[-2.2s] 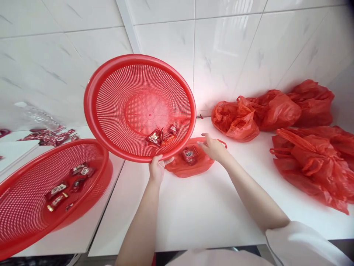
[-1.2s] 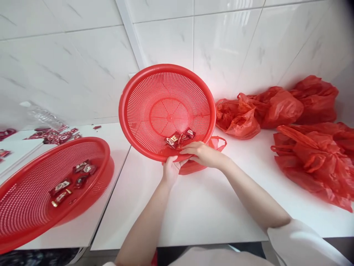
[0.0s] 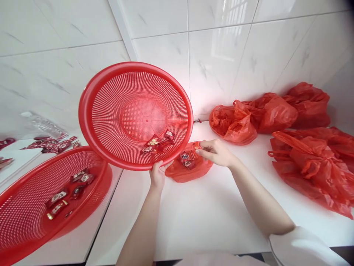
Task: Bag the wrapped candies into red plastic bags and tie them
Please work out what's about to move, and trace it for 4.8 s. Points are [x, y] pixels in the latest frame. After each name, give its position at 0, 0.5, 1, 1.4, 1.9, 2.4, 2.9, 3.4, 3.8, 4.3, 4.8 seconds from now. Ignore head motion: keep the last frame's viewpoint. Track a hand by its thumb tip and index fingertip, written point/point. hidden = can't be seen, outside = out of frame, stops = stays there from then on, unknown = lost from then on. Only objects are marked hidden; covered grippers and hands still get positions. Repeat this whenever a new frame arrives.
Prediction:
red plastic colander basket: [137, 116] [142, 114] [193, 117] [174, 118] [137, 116] [174, 118] [160, 118] [134, 120] [174, 115] [170, 119] [151, 117]
red candy with white label: [169, 135] [169, 135] [198, 145] [202, 139] [193, 160] stops
gold and red wrapped candy: [155, 140] [155, 140] [155, 140] [155, 140] [155, 140] [155, 140] [192, 144] [179, 171] stops
orange-red wrapped candy: hidden hidden hidden hidden hidden hidden hidden hidden hidden [181, 152] [195, 144]
left hand: [163, 160]/[160, 152] [165, 161]/[164, 155] [181, 169]/[182, 164] [173, 164]/[175, 158] [157, 159]/[158, 154] [177, 165]/[177, 156] [171, 162]/[170, 154] [161, 160]/[161, 155] [180, 167]/[178, 158] [179, 166]/[176, 155] [167, 162]/[168, 158]
right hand: [196, 150]/[206, 156] [194, 146]/[202, 155] [196, 148]/[201, 144] [203, 133]/[202, 140] [196, 143]/[196, 141] [188, 156]/[186, 147] [194, 147]/[194, 142] [190, 156]/[189, 151] [185, 158]/[181, 148] [184, 153]/[180, 151] [196, 142]/[198, 137]

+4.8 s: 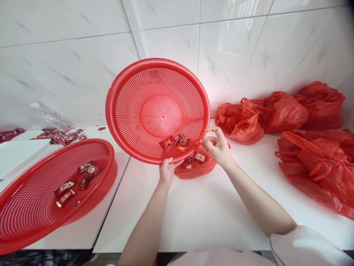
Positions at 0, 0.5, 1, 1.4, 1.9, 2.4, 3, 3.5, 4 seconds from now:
red plastic colander basket: [158, 112] [151, 111] [150, 111] [150, 110] [148, 110] [163, 108] [160, 109] [161, 110] [153, 111]
orange-red wrapped candy: [202, 140] [205, 138] [209, 136] [206, 133] [201, 137] hidden hidden hidden hidden
orange-red wrapped candy: [180, 149] [180, 149] [180, 149] [180, 149] [180, 149] [180, 149] [196, 154] [201, 149] [201, 145]
right hand: [203, 138]/[206, 133] [205, 139]/[208, 132] [209, 137]/[210, 130] [207, 136]/[210, 126] [202, 141]/[202, 137] [195, 150]/[190, 142] [193, 157]/[188, 144] [197, 151]/[194, 134] [198, 149]/[196, 141]

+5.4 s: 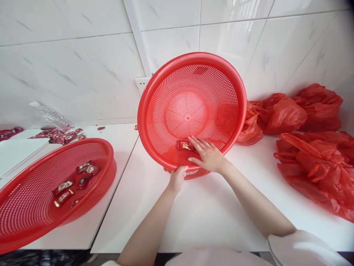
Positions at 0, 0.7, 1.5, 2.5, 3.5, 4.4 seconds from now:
red plastic colander basket: [192, 112] [194, 114] [177, 110] [172, 110] [169, 112] [183, 99]
dark red wrapped candy: hidden [195, 145] [220, 153] hidden hidden hidden
dark red wrapped candy: [183, 142] [183, 142] [183, 142] [198, 147] [202, 155] hidden
red candy with gold print: [184, 146] [184, 146] [184, 146] [184, 146] [191, 142] hidden
left hand: [188, 165]/[188, 155] [186, 164]/[186, 152] [179, 160]/[179, 151] [180, 160]/[179, 150] [174, 158]/[176, 151] [133, 156]/[138, 153]
right hand: [189, 159]/[189, 139] [194, 146]/[194, 143] [215, 129]/[206, 138] [195, 149]/[192, 140] [197, 145]/[190, 138] [209, 133]/[207, 132]

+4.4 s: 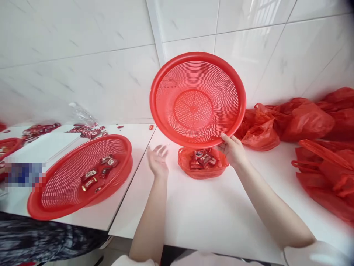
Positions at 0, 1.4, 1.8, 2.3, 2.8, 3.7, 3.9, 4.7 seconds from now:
red plastic colander basket: [197, 100] [64, 200] [68, 202] [85, 176] stops
red plastic colander basket: [82, 176] [174, 131] [174, 132] [174, 129] stops
red plastic bag: [202, 162] [202, 162] [202, 162] [204, 161] [206, 160] [221, 158] [222, 176] [199, 165]
left hand: [149, 151]/[153, 148] [165, 149]/[168, 146] [165, 151]/[166, 150] [182, 155]/[179, 157] [186, 155]/[186, 158] [199, 143]/[193, 117] [228, 166]/[231, 156] [199, 136]/[208, 135]
right hand: [221, 133]/[219, 133] [145, 190]/[140, 204] [112, 196]/[111, 200] [128, 191]/[125, 191] [218, 152]/[220, 159] [245, 135]/[241, 119] [228, 157]/[216, 157] [233, 153]/[234, 157]

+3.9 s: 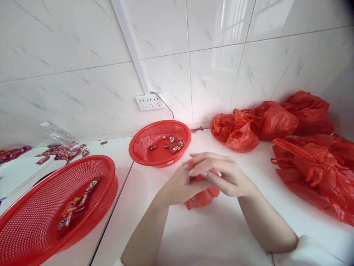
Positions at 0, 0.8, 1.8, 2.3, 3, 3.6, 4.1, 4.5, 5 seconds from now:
red plastic bag: [201, 191] [180, 180] [193, 185] [190, 179] [199, 178] [249, 182] [277, 179] stops
red plastic bag: hidden hidden hidden hidden hidden hidden hidden [234, 129] [233, 106]
red bag stuffed with crumpled bags: [235, 131] [235, 131] [235, 131] [235, 131] [235, 131] [235, 131] [235, 131] [235, 131] [220, 135]
left hand: [209, 177]/[212, 166] [181, 149]/[190, 146] [182, 165]/[189, 164] [177, 164]/[168, 173] [171, 169]/[164, 179] [171, 166]/[171, 165] [174, 167]/[173, 169] [172, 167]/[172, 169] [175, 164]/[175, 165]
right hand: [205, 170]/[192, 172] [212, 163]/[212, 168] [195, 160]/[197, 165] [215, 132]/[213, 142] [206, 148]/[213, 150] [253, 170]/[244, 170] [225, 133]/[219, 131] [229, 137]/[231, 133] [239, 121]/[234, 112]

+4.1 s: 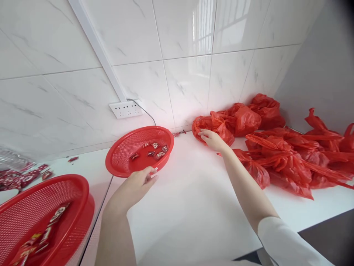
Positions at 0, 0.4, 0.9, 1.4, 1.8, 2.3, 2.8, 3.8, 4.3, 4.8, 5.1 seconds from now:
red plastic bag: hidden [213, 130] [208, 111] [153, 155] [146, 156] [156, 167] [167, 179] [193, 181] [181, 179] [179, 195] [177, 194]
red bag stuffed with crumpled bags: [213, 128] [213, 128] [199, 138] [203, 142] [205, 141] [198, 142] [200, 146] stops
left hand: [157, 176]/[157, 178] [155, 176]/[155, 178] [158, 173]/[158, 173] [149, 156]/[156, 147] [130, 159]/[139, 157] unknown
right hand: [204, 136]/[200, 134] [210, 138]/[211, 134] [214, 124]/[209, 116] [178, 181]/[175, 185] [181, 162]/[181, 150] [202, 140]/[202, 131] [187, 143]/[193, 155] [192, 143]/[181, 140] [186, 186]/[183, 196] [196, 188]/[194, 188] [180, 197]/[172, 197]

